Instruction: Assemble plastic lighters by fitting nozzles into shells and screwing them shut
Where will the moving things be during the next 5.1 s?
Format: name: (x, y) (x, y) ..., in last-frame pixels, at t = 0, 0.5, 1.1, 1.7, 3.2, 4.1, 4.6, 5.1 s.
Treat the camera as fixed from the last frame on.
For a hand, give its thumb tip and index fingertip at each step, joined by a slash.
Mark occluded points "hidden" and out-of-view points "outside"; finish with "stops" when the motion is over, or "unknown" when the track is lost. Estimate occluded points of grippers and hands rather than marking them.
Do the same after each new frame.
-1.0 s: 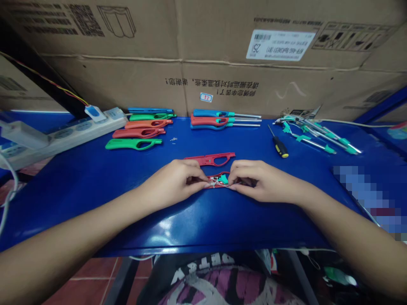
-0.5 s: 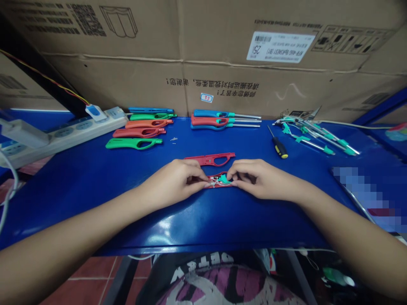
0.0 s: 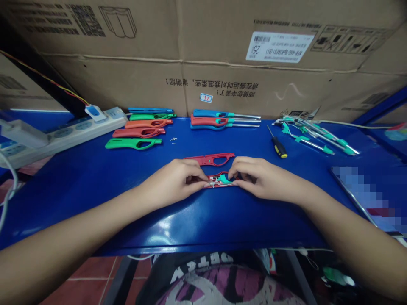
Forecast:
red lighter shell cover half: (210, 159) (210, 159) (210, 159) (210, 159) (219, 173) stops
left hand: (208, 185)/(210, 184) (208, 184)/(211, 184) (207, 184)/(209, 183) (207, 184)/(209, 183) (202, 182)/(203, 172) (201, 185)/(203, 179) (208, 179)/(209, 171) (209, 182)/(207, 178)
right hand: (236, 182)/(231, 181) (234, 183)/(232, 186) (234, 183)/(233, 187) (233, 183)/(233, 186) (234, 183)/(226, 168) (232, 185)/(225, 172) (232, 181)/(229, 175) (232, 182)/(232, 178)

